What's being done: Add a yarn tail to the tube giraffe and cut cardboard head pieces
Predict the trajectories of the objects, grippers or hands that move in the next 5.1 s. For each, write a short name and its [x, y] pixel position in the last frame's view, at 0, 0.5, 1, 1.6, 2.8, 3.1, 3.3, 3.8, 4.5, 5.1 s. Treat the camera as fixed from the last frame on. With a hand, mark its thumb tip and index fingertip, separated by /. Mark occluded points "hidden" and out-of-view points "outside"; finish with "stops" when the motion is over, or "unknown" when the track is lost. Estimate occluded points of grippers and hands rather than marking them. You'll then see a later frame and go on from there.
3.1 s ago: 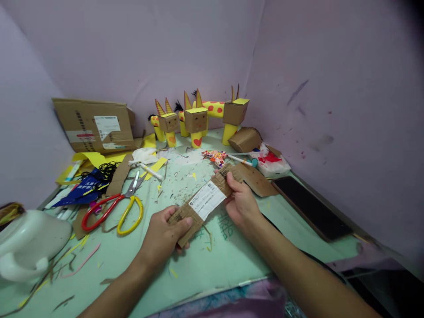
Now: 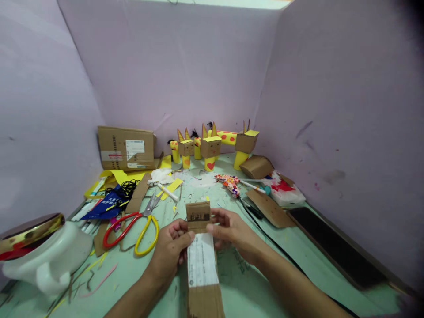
cardboard strip with white label: [202, 261] [212, 265] [207, 262] [203, 272] [213, 278] [204, 248] [204, 238] [188, 225] [189, 223] [193, 224]
plain corrugated cardboard strip: hidden hidden hidden [203, 241] [208, 259] [188, 221] [194, 203] [176, 197] [181, 195] [191, 197]
left hand: [198, 231]/[192, 234] [203, 238]/[205, 229] [200, 235]/[199, 223] [193, 239]/[198, 234] [203, 233]/[200, 240] [183, 215]/[191, 224] [189, 219]/[193, 217] [186, 219]/[184, 215] [197, 230]/[192, 225] [197, 230]/[196, 230]
right hand: [205, 230]/[201, 216] [210, 242]/[207, 234] [204, 237]/[203, 227] [213, 225]/[201, 227] [202, 232]/[200, 234] [208, 235]/[200, 226] [206, 238]/[204, 222] [207, 260]/[200, 232] [211, 249]/[193, 244] [206, 246]/[199, 246]

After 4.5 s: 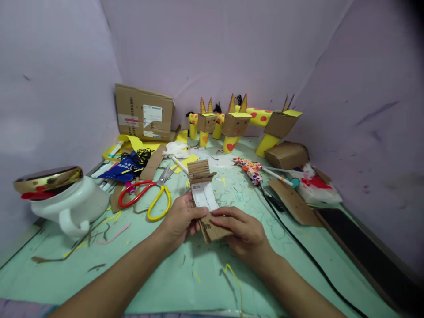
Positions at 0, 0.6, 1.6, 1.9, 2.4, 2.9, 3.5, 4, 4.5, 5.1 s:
cardboard strip with white label: [205, 200] [210, 201] [221, 206] [220, 204] [220, 205] [213, 215] [215, 221] [227, 213] [231, 230] [231, 230]
plain corrugated cardboard strip: [199, 170] [210, 173] [217, 185] [218, 183] [217, 184] [211, 184] [200, 221] [192, 210] [178, 221] [205, 249]
left hand: [213, 208]/[206, 202] [212, 209]/[210, 208] [215, 209]/[215, 213] [218, 207]/[218, 213] [218, 209]/[218, 211] [203, 196]/[207, 196] [218, 201]/[212, 198] [191, 196]/[192, 192] [193, 197]/[194, 183] [217, 227]/[216, 200]
right hand: [225, 230]/[207, 222] [220, 225]/[213, 224] [213, 221]/[214, 210] [216, 210]/[215, 214] [216, 210]/[213, 210] [215, 247]/[206, 214] [215, 218]/[218, 215] [229, 210]/[225, 205] [241, 199]/[239, 203] [242, 232]/[230, 219]

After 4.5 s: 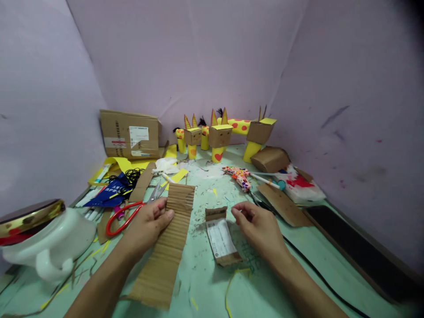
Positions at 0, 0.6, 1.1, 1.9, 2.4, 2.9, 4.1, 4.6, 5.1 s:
plain corrugated cardboard strip: [170, 244] [196, 272] [204, 280] [223, 284] [205, 263] [197, 260] [204, 210] [223, 226] [224, 230]
left hand: [183, 215]/[183, 200] [206, 246]/[206, 216] [209, 237]/[208, 232] [210, 263]/[217, 259] [197, 229]/[200, 220] [199, 237]/[200, 212] [194, 230]/[187, 198] [218, 254]/[213, 210] [213, 252]/[211, 210]
right hand: [232, 210]/[231, 213] [230, 247]/[220, 234] [222, 250]/[214, 238] [218, 240]/[225, 260] [241, 208]/[222, 203] [220, 260]/[209, 238] [234, 235]/[223, 208] [245, 242]/[241, 226] [240, 253]/[233, 212]

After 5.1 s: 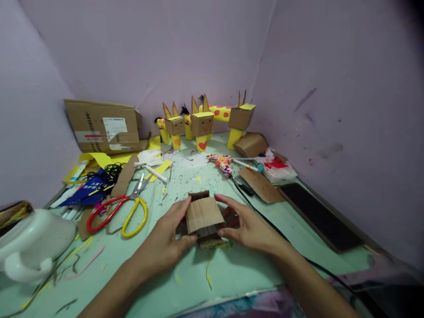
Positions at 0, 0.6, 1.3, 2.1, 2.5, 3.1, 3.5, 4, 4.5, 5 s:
cardboard strip with white label: [209, 238] [207, 240] [206, 241] [205, 236] [204, 232] [200, 234] [198, 236] [199, 235] [203, 238] [206, 235]
left hand: [194, 234]/[192, 197] [192, 237]/[191, 201] [192, 246]/[188, 200] [207, 246]/[181, 190] [203, 241]/[184, 192] [196, 238]/[188, 198] [195, 238]/[185, 197] [201, 239]/[187, 196] [207, 243]/[187, 196] [203, 235]/[187, 198]
right hand: [219, 232]/[214, 197] [223, 241]/[214, 194] [203, 258]/[210, 190] [200, 250]/[206, 191] [198, 247]/[206, 190] [206, 222]/[203, 193] [205, 227]/[203, 195] [206, 227]/[205, 194] [209, 217]/[204, 195] [210, 214]/[203, 196]

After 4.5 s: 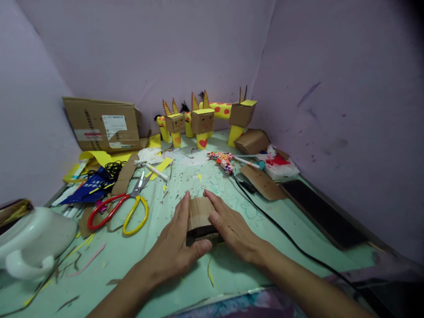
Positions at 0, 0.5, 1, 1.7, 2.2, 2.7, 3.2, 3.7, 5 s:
cardboard strip with white label: [205, 236] [207, 232] [207, 233] [208, 231] [209, 233] [212, 226] [215, 224] [215, 213] [208, 207]
plain corrugated cardboard strip: [200, 214] [201, 213] [203, 214] [202, 210] [203, 212] [203, 206] [206, 205] [204, 197] [189, 195]
left hand: [208, 240]/[187, 194] [204, 232]/[188, 196] [204, 232]/[190, 195] [186, 237]/[190, 195] [185, 233]/[196, 206] [191, 230]/[199, 211] [193, 229]/[196, 207] [196, 218]/[197, 191] [174, 200]/[181, 204]

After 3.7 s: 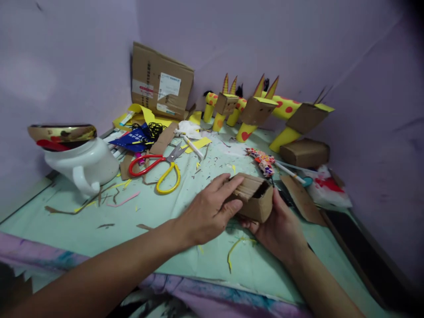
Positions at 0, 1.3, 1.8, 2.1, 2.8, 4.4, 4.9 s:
cardboard strip with white label: [257, 207] [252, 197] [230, 187] [224, 185] [232, 214] hidden hidden
plain corrugated cardboard strip: [248, 186] [235, 178] [239, 162] [235, 163] [228, 188] [256, 187] [261, 188]
left hand: [239, 203]/[243, 178] [223, 177]/[226, 183] [219, 172]/[217, 165] [209, 161]/[212, 162] [219, 179]/[216, 193] [268, 199]/[252, 205] unknown
right hand: [265, 188]/[247, 185] [262, 176]/[238, 177] [248, 179]/[241, 159] [259, 180]/[240, 163] [246, 176]/[250, 177] [264, 180]/[255, 170] [271, 178]/[249, 167]

